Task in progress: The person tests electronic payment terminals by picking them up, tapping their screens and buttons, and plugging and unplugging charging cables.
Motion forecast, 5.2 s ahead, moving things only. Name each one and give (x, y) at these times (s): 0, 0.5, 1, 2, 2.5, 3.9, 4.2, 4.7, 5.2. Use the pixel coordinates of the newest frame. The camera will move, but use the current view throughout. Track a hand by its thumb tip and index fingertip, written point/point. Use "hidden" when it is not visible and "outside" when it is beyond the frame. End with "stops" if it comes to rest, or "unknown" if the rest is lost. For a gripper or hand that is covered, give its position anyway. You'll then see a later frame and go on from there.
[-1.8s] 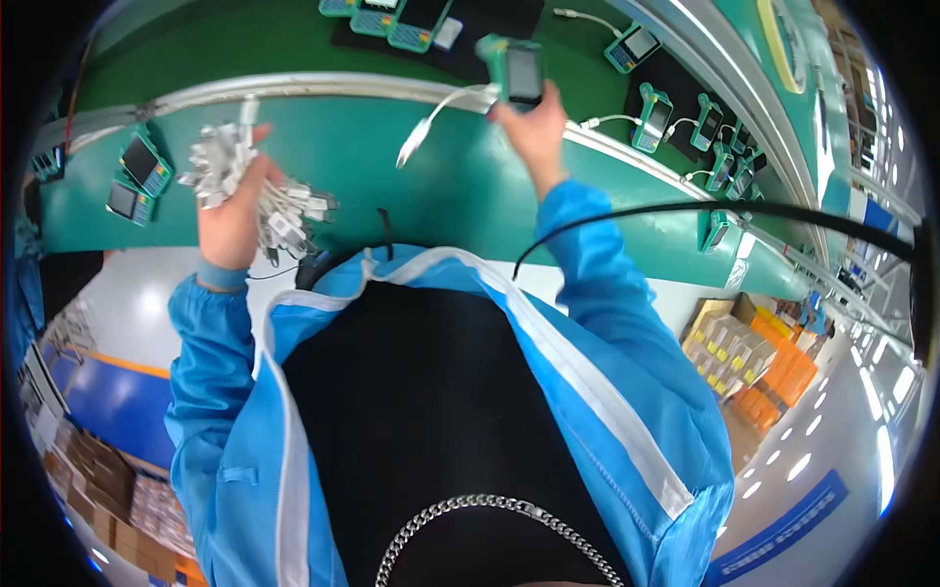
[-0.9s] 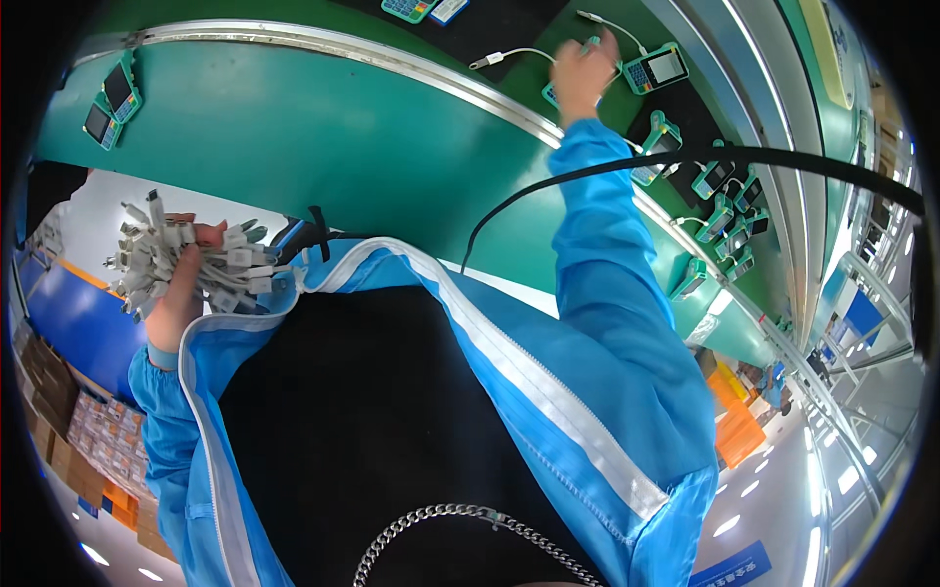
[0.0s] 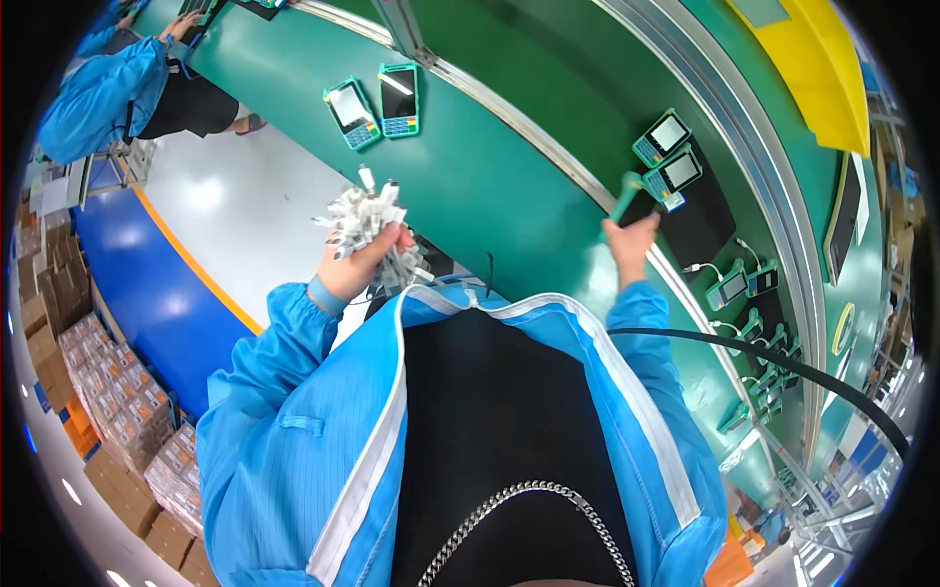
bundle of white cables: (373, 232) (317, 210) (369, 180) (602, 273) (590, 310) (406, 281) (354, 174) (477, 141) (558, 196)
green payment terminal: (632, 203) (470, 98) stops
green payment terminal: (674, 176) (675, 171) (662, 171) (642, 281) (709, 234) (736, 243) stops
green payment terminal: (662, 138) (662, 138) (662, 138) (662, 138) (662, 138) (682, 162) (616, 144) (523, 139) (603, 203)
left hand: (396, 226)/(403, 227) (334, 205)/(343, 202) (391, 172)/(399, 162) (613, 294)/(619, 265) (605, 293)/(602, 278) (414, 272)/(406, 252) (377, 171)/(374, 163) (489, 162)/(500, 145) (567, 222)/(570, 203)
right hand: (609, 219)/(651, 212) (642, 174)/(685, 201) (635, 177)/(650, 180) (605, 309)/(665, 289) (695, 254)/(707, 254) (660, 163)/(690, 177) (598, 164)/(631, 162) (492, 170)/(554, 148) (568, 236)/(626, 213)

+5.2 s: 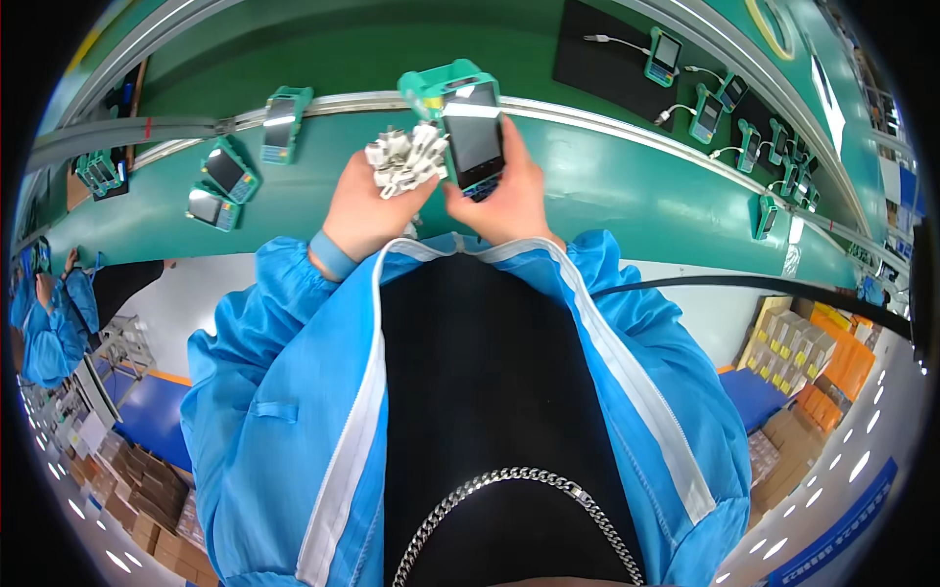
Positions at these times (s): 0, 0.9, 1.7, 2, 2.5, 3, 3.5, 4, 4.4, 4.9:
bundle of white cables: (407, 160) (390, 288) hidden hidden hidden hidden hidden hidden hidden (663, 286)
green payment terminal: (463, 126) (624, 75) stops
green payment terminal: (764, 216) (764, 216) (764, 216) (764, 216) (764, 216) (764, 216) (764, 216) (764, 216) (732, 192) (719, 201)
left hand: (433, 178)/(427, 154) (398, 286)/(391, 277) (400, 274)/(391, 263) (396, 219)/(391, 208) (519, 226)/(517, 216) (581, 241)/(573, 233) (568, 230)/(561, 222) (609, 198)/(603, 186) (617, 198)/(617, 184) (670, 273)/(667, 270)
right hand: (450, 188)/(497, 117) (644, 93)/(663, 78) (630, 123)/(658, 107) (590, 252)/(599, 225) (760, 244)/(763, 234) (807, 238)/(811, 234) (844, 321)/(853, 319) (783, 250)/(790, 245) (720, 211)/(736, 200) (710, 226)/(718, 196)

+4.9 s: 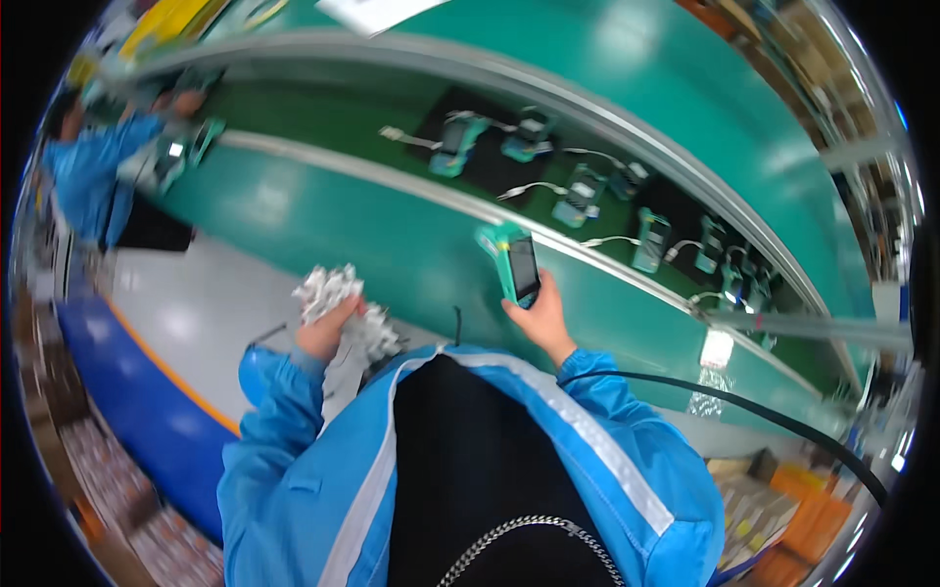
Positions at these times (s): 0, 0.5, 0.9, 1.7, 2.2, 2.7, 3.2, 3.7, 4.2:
bundle of white cables: (341, 308) (216, 283) (214, 236) (190, 228) (204, 209) (193, 187) (193, 193) (185, 183) (198, 180)
green payment terminal: (514, 264) (241, 241) (224, 205) (330, 119) (383, 89) stops
left hand: (355, 298)/(355, 295) (230, 283)/(233, 267) (221, 239)/(226, 219) (191, 217)/(194, 221) (212, 203)/(213, 190) (209, 180)/(209, 173) (202, 176)/(204, 179) (183, 164)/(197, 161) (199, 168)/(208, 167)
right hand: (509, 302)/(538, 271) (252, 286)/(269, 223) (235, 245)/(257, 192) (455, 150)/(480, 145) (478, 179)/(488, 184) (217, 202)/(223, 171) (190, 227)/(198, 223) (491, 183)/(509, 185) (445, 156)/(456, 138)

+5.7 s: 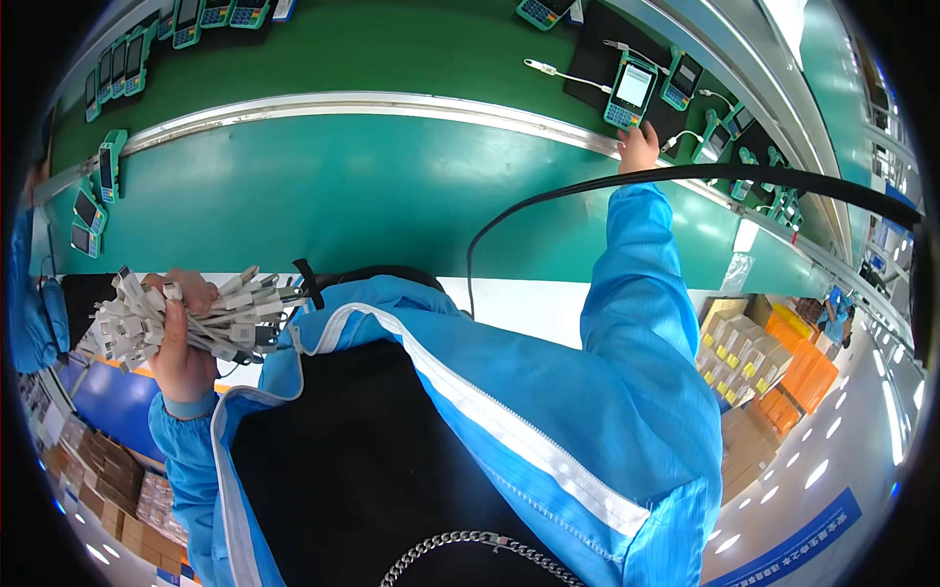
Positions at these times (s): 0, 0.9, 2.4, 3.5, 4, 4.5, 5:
bundle of white cables: (188, 317) (126, 381) (146, 204) (94, 339) (64, 287) (89, 250) (136, 234)
green payment terminal: hidden outside (216, 131) (481, 35) stops
green payment terminal: hidden outside outside (266, 17) (41, 271) (69, 234) (272, 43)
left hand: (174, 300)/(172, 282) (125, 368)/(125, 364) (148, 184)/(156, 175) (96, 331)/(98, 325) (66, 291)/(67, 272) (95, 252)/(97, 238) (136, 214)/(144, 210)
right hand: (635, 128)/(647, 123) (291, 7)/outside (249, 187)/(286, 112) (265, 36)/(312, 15) (74, 282)/(72, 222) (110, 253)/(111, 190) (285, 80)/(325, 46)

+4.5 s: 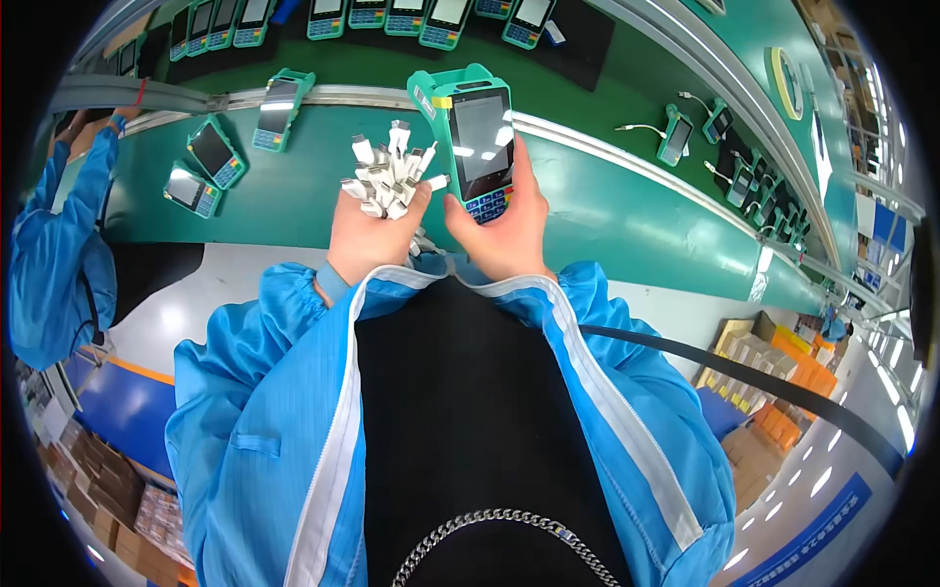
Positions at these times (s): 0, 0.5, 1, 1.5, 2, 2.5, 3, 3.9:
bundle of white cables: (389, 179) (492, 196) (536, 229) (512, 237) (467, 285) (411, 313) (343, 198) (434, 167)
green payment terminal: (473, 139) (627, 105) (671, 102) stops
green payment terminal: (529, 19) (529, 19) (529, 19) (529, 19) (529, 19) (585, 39) (395, 143) (608, 122)
left hand: (425, 187)/(419, 171) (501, 176)/(497, 175) (536, 211)/(524, 201) (517, 225)/(505, 209) (465, 268)/(449, 259) (407, 300)/(393, 290) (373, 201)/(372, 191) (441, 153)/(433, 136)
right hand: (453, 200)/(510, 134) (607, 131)/(617, 115) (673, 157)/(679, 156) (668, 162)/(666, 160) (595, 86)/(609, 74) (561, 50)/(596, 50) (425, 199)/(466, 134) (580, 144)/(607, 133)

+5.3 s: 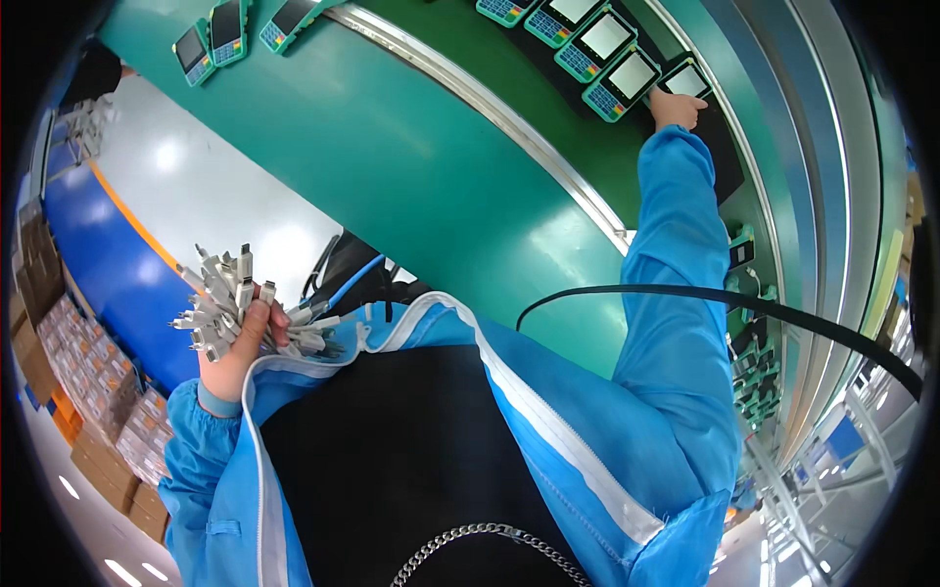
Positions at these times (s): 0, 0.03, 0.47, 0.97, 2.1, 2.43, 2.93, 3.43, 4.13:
bundle of white cables: (247, 308) (247, 298) (264, 170) (341, 181) (465, 325) (481, 325) (342, 289) (318, 279) (290, 256)
green payment terminal: (681, 82) (689, 92) (561, 147) (404, 198) (707, 267) stops
left hand: (260, 302)/(263, 287) (260, 295)/(263, 281) (290, 187)/(297, 165) (349, 227)/(364, 200) (476, 317)/(466, 279) (496, 311)/(487, 280) (349, 278)/(342, 256) (335, 271)/(321, 252) (313, 254)/(308, 252)
right hand: (642, 74)/(690, 102) (650, 82)/(694, 109) (513, 188)/(608, 163) (369, 247)/(494, 201) (660, 284)/(688, 286) (663, 281)/(687, 281) (662, 281)/(686, 285) (633, 128)/(646, 134) (541, 42)/(578, 43)

